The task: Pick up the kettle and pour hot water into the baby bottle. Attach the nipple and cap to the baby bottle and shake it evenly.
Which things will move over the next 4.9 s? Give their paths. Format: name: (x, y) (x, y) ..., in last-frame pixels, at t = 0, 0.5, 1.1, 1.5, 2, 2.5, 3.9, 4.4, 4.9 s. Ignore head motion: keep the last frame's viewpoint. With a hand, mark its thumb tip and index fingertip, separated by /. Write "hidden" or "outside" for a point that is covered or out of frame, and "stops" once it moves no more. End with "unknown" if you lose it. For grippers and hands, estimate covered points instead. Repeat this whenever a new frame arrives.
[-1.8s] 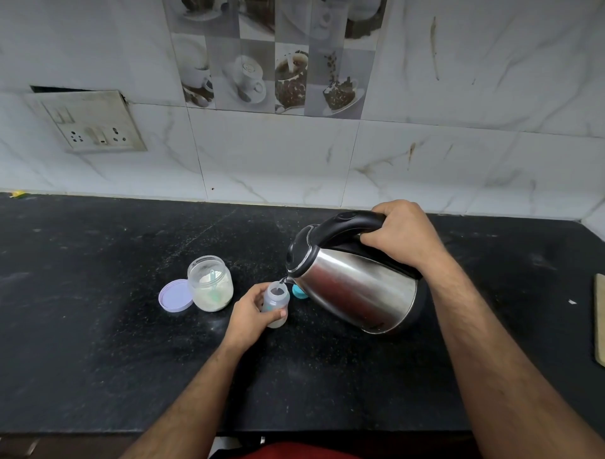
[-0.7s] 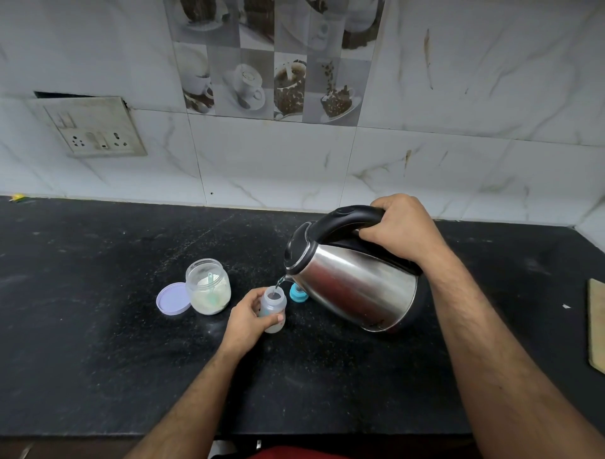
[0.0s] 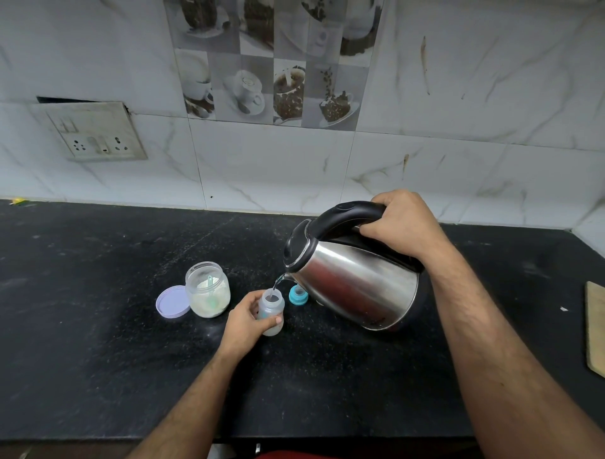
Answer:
steel electric kettle: (356, 275) (358, 272) (356, 276) (353, 282) (348, 285) (334, 247) (297, 228) stops
translucent baby bottle: (271, 312) (271, 313) (271, 313) (272, 313) (272, 310) (272, 302) (275, 291) (273, 295) (269, 313)
left hand: (280, 324)/(272, 297) (280, 324)/(271, 298) (280, 324)/(271, 297) (282, 323)/(273, 297) (281, 322)/(272, 295) (281, 312)/(270, 286) (283, 301)/(273, 278) (283, 305)/(273, 281) (279, 323)/(269, 297)
right hand: (362, 228)/(372, 228) (363, 224)/(374, 224) (360, 230)/(369, 229) (357, 237)/(365, 238) (352, 242)/(360, 242) (372, 205)/(374, 201) (334, 236)/(331, 221) (333, 233)/(340, 224) (326, 280)/(326, 272)

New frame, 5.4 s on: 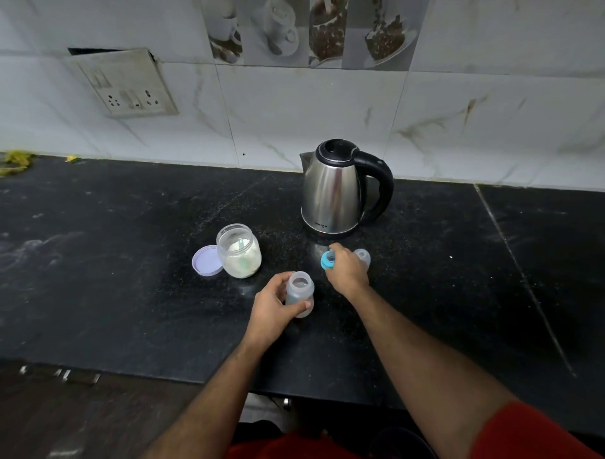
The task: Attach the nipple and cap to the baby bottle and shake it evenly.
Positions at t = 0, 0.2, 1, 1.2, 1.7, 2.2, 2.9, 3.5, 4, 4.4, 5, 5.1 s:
translucent baby bottle: (300, 294) (297, 301) (298, 314) (297, 316) (297, 317) (297, 318) (297, 319) (297, 318) (296, 318) stops
bottle nipple with teal ring: (328, 259) (329, 269) (315, 293) (306, 294) stops
left hand: (310, 306)/(299, 277) (307, 314)/(297, 284) (305, 329)/(301, 297) stops
right hand: (331, 269)/(331, 249) (330, 274)/(332, 260) (305, 306)/(310, 281) (298, 306)/(300, 284) (293, 308)/(301, 293) (288, 313)/(297, 271) (296, 318)/(292, 288) (298, 314)/(296, 295) (290, 322)/(298, 281) (288, 307)/(310, 295) (284, 307)/(304, 292) (283, 306)/(305, 292)

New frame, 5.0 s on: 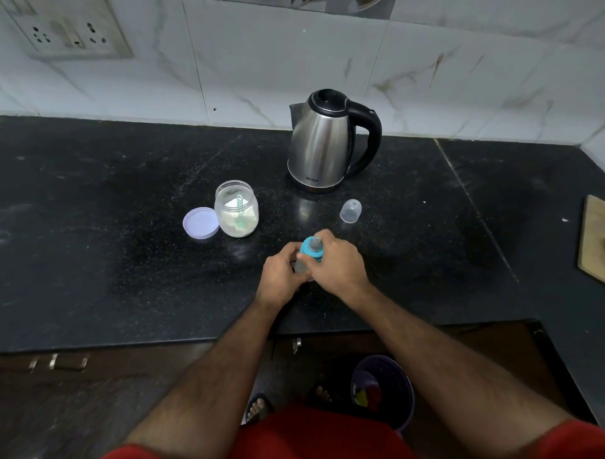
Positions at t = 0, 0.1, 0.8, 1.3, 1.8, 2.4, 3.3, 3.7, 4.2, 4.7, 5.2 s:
bottle nipple with teal ring: (313, 247) (311, 246) (313, 248) (314, 249) (312, 248) (309, 247) (301, 252) stops
clear bottle cap: (351, 211) (351, 211) (351, 211) (351, 211) (351, 211) (353, 209) (328, 220) (308, 246) stops
left hand: (315, 272)/(308, 250) (314, 272)/(308, 250) (314, 269)/(308, 247) (316, 273)/(310, 249) (317, 277)/(307, 250) (316, 280)/(304, 244) (307, 278)/(301, 247) (309, 278)/(300, 250) (308, 278)/(297, 252) (308, 279)/(299, 254) (286, 285)/(279, 266)
right hand: (299, 254)/(315, 239) (298, 254)/(315, 240) (300, 252)/(315, 240) (302, 256)/(312, 241) (332, 255)/(326, 227) (348, 217)/(357, 193) (321, 230)/(328, 204) (307, 259)/(304, 229) (305, 262)/(302, 229) (303, 267)/(300, 229) (293, 277)/(302, 245)

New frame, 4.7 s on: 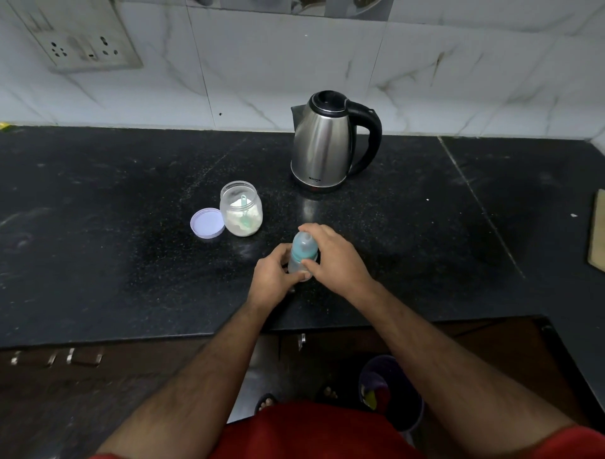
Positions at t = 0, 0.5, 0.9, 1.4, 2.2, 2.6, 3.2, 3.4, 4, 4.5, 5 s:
translucent baby bottle: (300, 267) (302, 267) (329, 268) (363, 234) (368, 253) (371, 248) (366, 272) (375, 242) (373, 257) (373, 259) (371, 271)
bottle nipple with teal ring: (303, 253) (305, 251) (333, 247) (376, 202) (383, 216) (388, 210) (374, 231) (397, 209) (388, 220) (389, 221) (379, 230)
clear bottle cap: (304, 244) (306, 242) (336, 234) (384, 189) (390, 202) (395, 198) (380, 216) (406, 200) (395, 207) (397, 208) (385, 216)
left hand: (310, 276)/(301, 252) (289, 282)/(282, 264) (296, 280)/(284, 260) (303, 277)/(282, 253) stops
right hand: (304, 263)/(301, 226) (295, 273)/(304, 243) (321, 265)/(333, 233) (368, 215)/(398, 173) (380, 226)/(395, 191) (384, 223)/(397, 189) (372, 245)/(383, 203) (390, 222)/(402, 193) (386, 232)/(394, 198) (384, 235)/(396, 200) (377, 244)/(384, 203)

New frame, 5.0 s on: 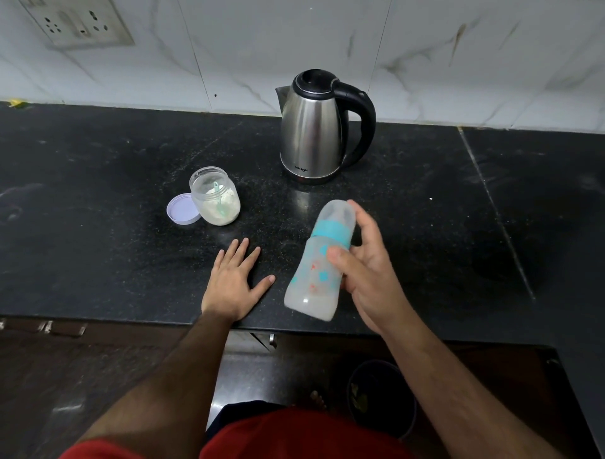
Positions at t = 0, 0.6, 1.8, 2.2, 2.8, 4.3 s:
translucent baby bottle: (317, 278) (322, 267) (318, 287) (324, 265) (319, 267) (316, 280)
bottle nipple with teal ring: (332, 233) (344, 224) (333, 238) (347, 217) (343, 221) (333, 233)
clear bottle cap: (337, 217) (351, 209) (339, 220) (354, 201) (351, 205) (338, 216)
right hand: (323, 248)/(345, 201) (337, 239)/(357, 199) (328, 254)/(350, 203) (340, 233)/(362, 189) (335, 237)/(360, 193) (328, 250)/(348, 201)

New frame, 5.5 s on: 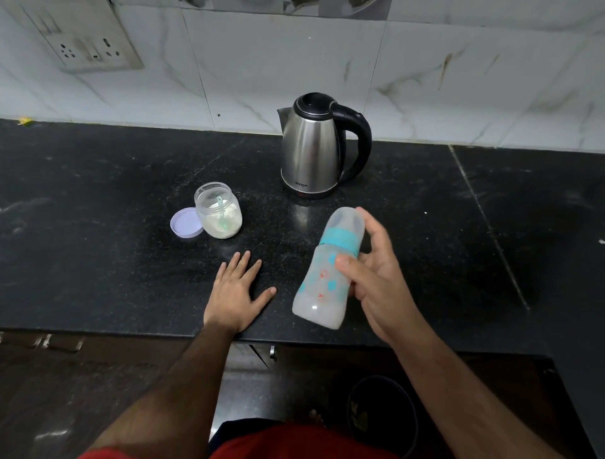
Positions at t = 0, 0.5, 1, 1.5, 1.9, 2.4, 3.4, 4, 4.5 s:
translucent baby bottle: (325, 287) (335, 259) (335, 262) (320, 289) (329, 272) (335, 267) (330, 224) (330, 203) (330, 203)
bottle nipple with teal ring: (340, 240) (359, 218) (359, 222) (335, 245) (348, 234) (346, 234) (333, 205) (334, 188) (334, 188)
clear bottle cap: (345, 223) (367, 205) (367, 210) (339, 229) (355, 217) (352, 218) (334, 192) (336, 179) (336, 178)
left hand: (272, 286)/(257, 258) (272, 286)/(257, 259) (272, 286)/(257, 258) (271, 286)/(257, 259) (272, 286)/(257, 259) (309, 250)/(312, 241) (320, 215)/(326, 204) (318, 208)/(328, 188) (309, 213)/(309, 197)
right hand: (334, 257)/(354, 209) (351, 234)/(371, 196) (349, 237)/(371, 202) (328, 262)/(349, 213) (337, 253)/(369, 204) (335, 259)/(342, 227) (327, 225)/(331, 192) (332, 206)/(334, 179) (338, 215)/(353, 190)

